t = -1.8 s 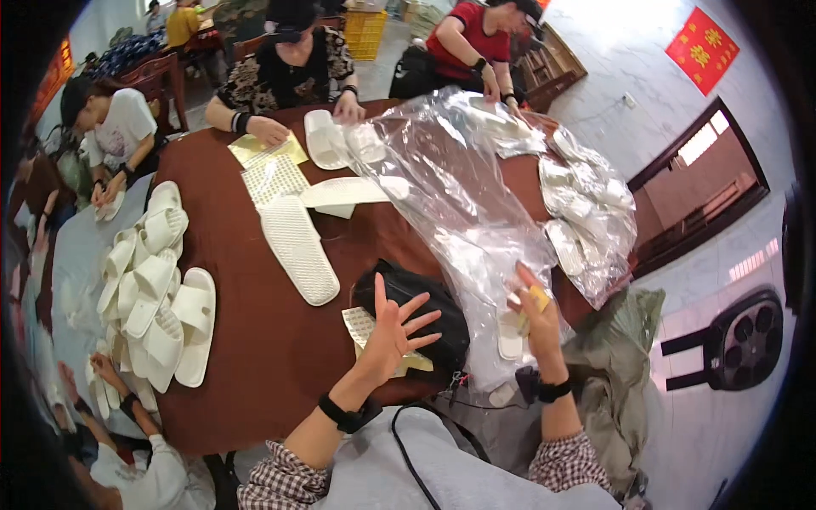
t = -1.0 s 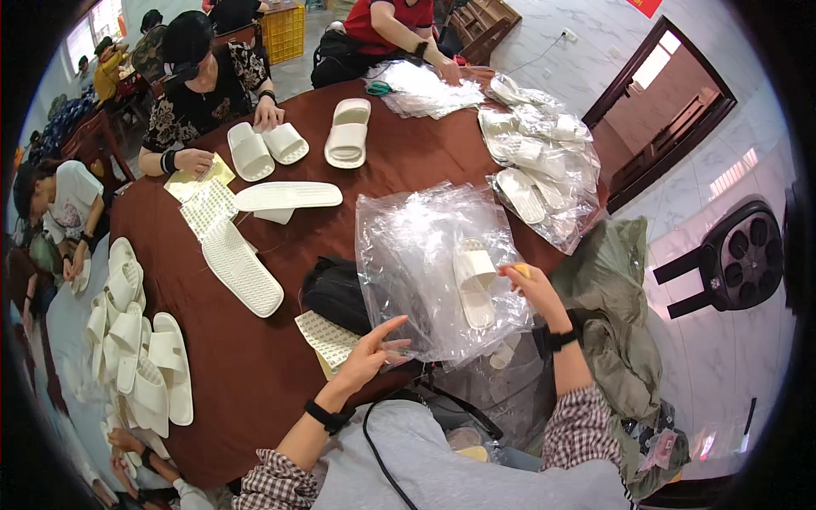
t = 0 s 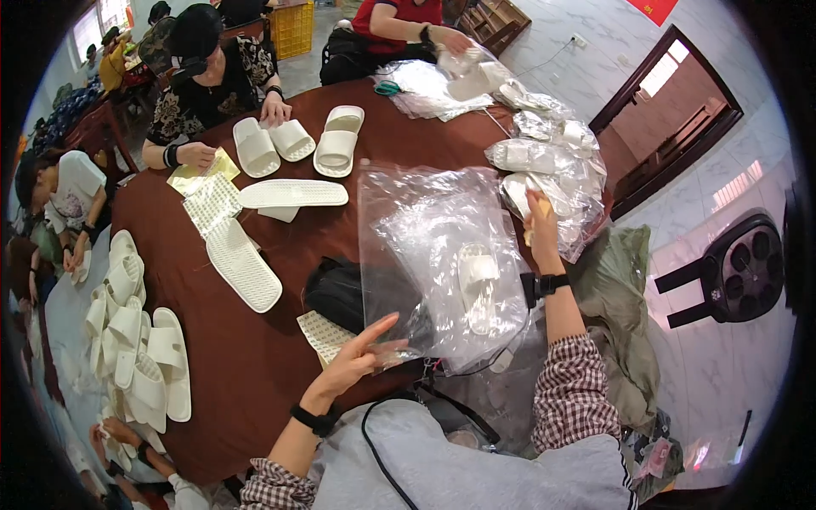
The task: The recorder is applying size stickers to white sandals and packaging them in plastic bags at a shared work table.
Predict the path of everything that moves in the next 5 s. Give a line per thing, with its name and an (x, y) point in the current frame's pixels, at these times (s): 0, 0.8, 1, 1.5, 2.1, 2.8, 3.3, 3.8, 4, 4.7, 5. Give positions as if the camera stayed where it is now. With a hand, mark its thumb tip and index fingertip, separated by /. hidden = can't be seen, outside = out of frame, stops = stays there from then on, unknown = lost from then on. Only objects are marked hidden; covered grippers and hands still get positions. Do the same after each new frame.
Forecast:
stack of clear plastic bags: (442, 268) (456, 264) (457, 267) (459, 272) (457, 271) (460, 271) (459, 265) (463, 271) (463, 270) (454, 271) (461, 271)
small white sandal: (478, 288) (477, 281) (483, 275) (554, 265) (555, 263) (530, 274) (495, 288) (503, 275) (494, 258) (494, 229) (479, 260)
small yellow utility knife: (537, 198) (545, 252) (547, 266) (549, 294) (550, 305) (533, 310) (504, 323) (517, 308) (510, 295) (505, 261) (491, 289)
left hand: (379, 365)/(400, 322) (443, 343)/(455, 328) (442, 340)/(452, 329) (432, 339)/(447, 324) (453, 335)/(457, 324) (437, 337)/(449, 325) (412, 324)/(405, 283) (467, 346)/(443, 294) (465, 341)/(434, 295) (464, 345)/(447, 315) (465, 347)/(464, 314)
right hand: (533, 199)/(528, 203) (462, 319)/(489, 300) (462, 315)/(488, 294) (531, 299)/(551, 282) (532, 320)/(552, 292) (516, 318)/(537, 296) (488, 333)/(507, 308) (505, 317)/(520, 285) (497, 305)/(513, 272) (489, 273)/(510, 246) (473, 299)/(496, 270)

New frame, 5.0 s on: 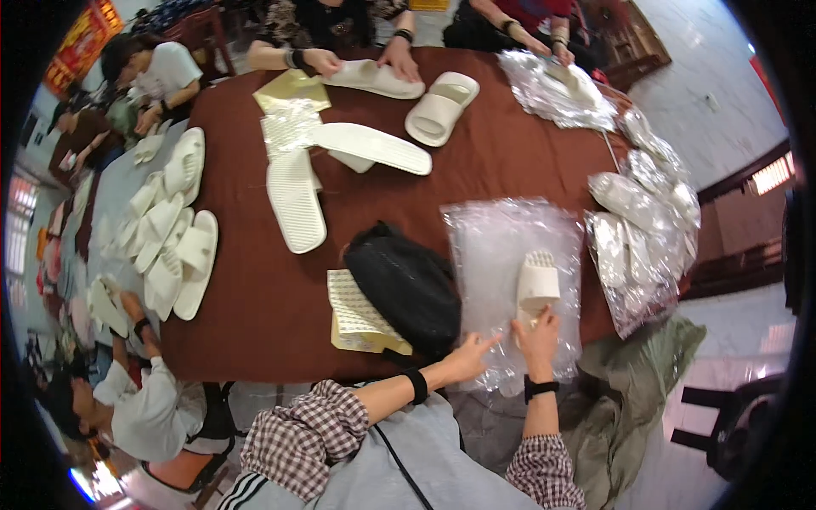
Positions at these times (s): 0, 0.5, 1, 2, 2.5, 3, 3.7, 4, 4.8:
stack of clear plastic bags: (513, 293) (495, 296) stops
small white sandal: (537, 288) (533, 297) (523, 302) stops
white slide sandal: (296, 201) (298, 200) (211, 252) (225, 262) (273, 285) (263, 337) (266, 335) (260, 318) (255, 313)
white slide sandal: (371, 147) (371, 147) (371, 147) (371, 147) (371, 147) (288, 239) (274, 272) (290, 298) (287, 298)
small yellow utility knife: (534, 321) (540, 339) (405, 334) (355, 324) (328, 330) (321, 216) (323, 287) (339, 327) (390, 340)
left hand: (480, 368)/(496, 335) (303, 227)/(296, 222) (209, 282)/(212, 264) (236, 276)/(205, 263) (262, 285)/(256, 253) (255, 340)/(254, 304) (253, 335)/(250, 301) (243, 315)/(241, 282) (293, 351)/(301, 334)
right hand: (513, 323)/(548, 304) (528, 338)/(538, 324) (393, 334)/(393, 311) (341, 328)/(340, 310) (320, 338)/(314, 320) (322, 226)/(310, 193) (316, 296)/(324, 280) (329, 332)/(335, 311) (389, 342)/(388, 318)

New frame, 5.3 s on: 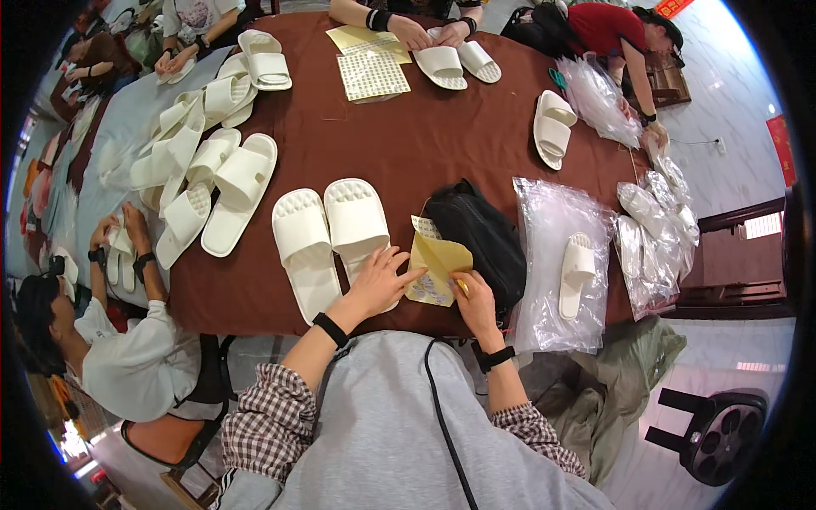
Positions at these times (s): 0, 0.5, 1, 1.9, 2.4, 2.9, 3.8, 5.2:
yellow-backed size sticker sheet: (436, 264) (436, 260) (434, 259) (430, 256) (431, 255) (428, 255) (426, 257) (415, 261)
small yellow utility knife: (460, 286) (449, 298) (449, 305) (453, 304) (448, 305) (445, 306) (445, 307) (455, 303)
left hand: (405, 287)/(421, 269) (404, 293)/(418, 270) (409, 295)/(419, 270) (415, 303)/(431, 288) (415, 312)/(434, 303) stops
right hand: (456, 284)/(455, 276) (445, 299)/(449, 294) (446, 305)/(448, 298) (446, 303)/(451, 297) (445, 306)/(450, 298) (446, 310)/(447, 299) (446, 309)/(447, 301) (450, 308)/(454, 296)

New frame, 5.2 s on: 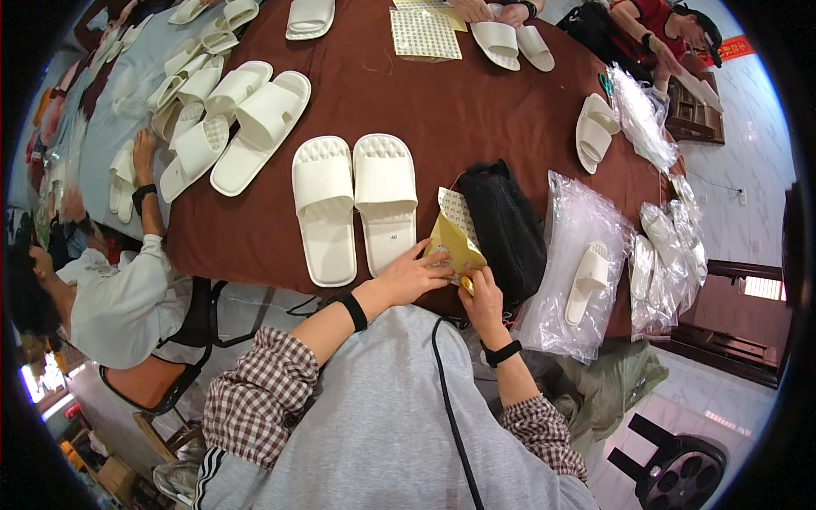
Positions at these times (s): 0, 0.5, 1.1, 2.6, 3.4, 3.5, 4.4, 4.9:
small yellow utility knife: (467, 284) (458, 286) (464, 285) (458, 282) (455, 241) (455, 241) (449, 245) (461, 235)
left hand: (428, 286)/(445, 282) (429, 286)/(445, 283) (429, 285)/(446, 283) (431, 286)/(441, 282) (422, 267)/(437, 251) (422, 267)/(437, 250) (425, 268)/(436, 251) (421, 274)/(436, 254)
right hand: (461, 288)/(468, 277) (459, 289)/(463, 279) (462, 290)/(466, 277) (458, 286)/(463, 272) (450, 243)/(453, 239) (450, 243)/(453, 240) (450, 252)/(454, 241) (448, 241)/(455, 237)

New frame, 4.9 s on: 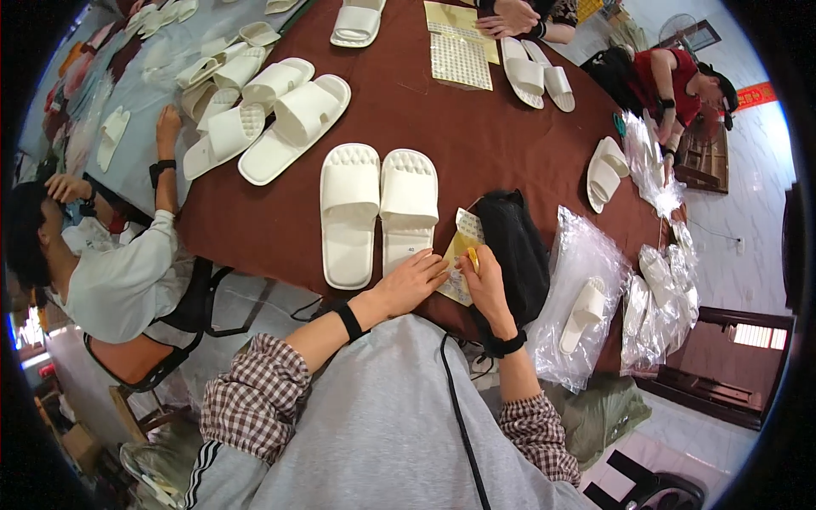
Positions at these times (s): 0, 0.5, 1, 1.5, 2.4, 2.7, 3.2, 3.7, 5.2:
small yellow utility knife: (473, 256) (377, 242) (359, 232) (363, 232) (429, 234) (423, 246) (416, 245) (424, 266) (470, 285)
left hand: (431, 288)/(447, 271) (345, 284)/(353, 260) (346, 279)/(347, 250) (350, 274)/(352, 248) (354, 273)/(355, 243) (355, 273)/(355, 242) (389, 279)/(399, 257) (385, 281)/(397, 258) (379, 279)/(395, 259)
right hand: (461, 260)/(467, 258) (376, 247)/(380, 238) (363, 240)/(366, 229) (360, 239)/(366, 228) (418, 238)/(419, 236) (420, 249)/(422, 246) (417, 250)/(421, 244) (421, 275)/(425, 263) (466, 287)/(476, 281)

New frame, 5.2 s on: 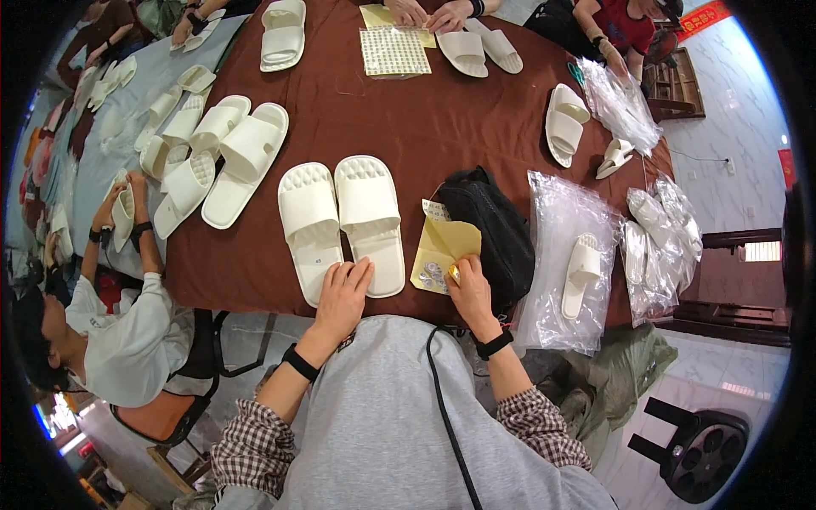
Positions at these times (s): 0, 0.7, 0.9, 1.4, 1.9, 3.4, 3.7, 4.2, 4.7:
small yellow utility knife: (454, 273) (451, 283) (448, 281) (445, 287) (452, 284) (448, 282) (461, 279) (457, 296) (380, 255)
left hand: (360, 289)/(370, 266) (417, 292)/(430, 281) (420, 289)/(436, 277) (421, 290)/(434, 276) (420, 292)/(434, 280) (422, 292)/(432, 283) (423, 292)/(435, 282) (418, 292)/(436, 280) (344, 295)/(351, 276)
right hand: (450, 276)/(458, 267) (446, 284)/(451, 277) (447, 283)/(451, 274) (444, 290)/(448, 279) (447, 291)/(451, 278) (446, 292)/(451, 276) (452, 282)/(458, 276) (453, 267)/(447, 271) (370, 261)/(375, 254)

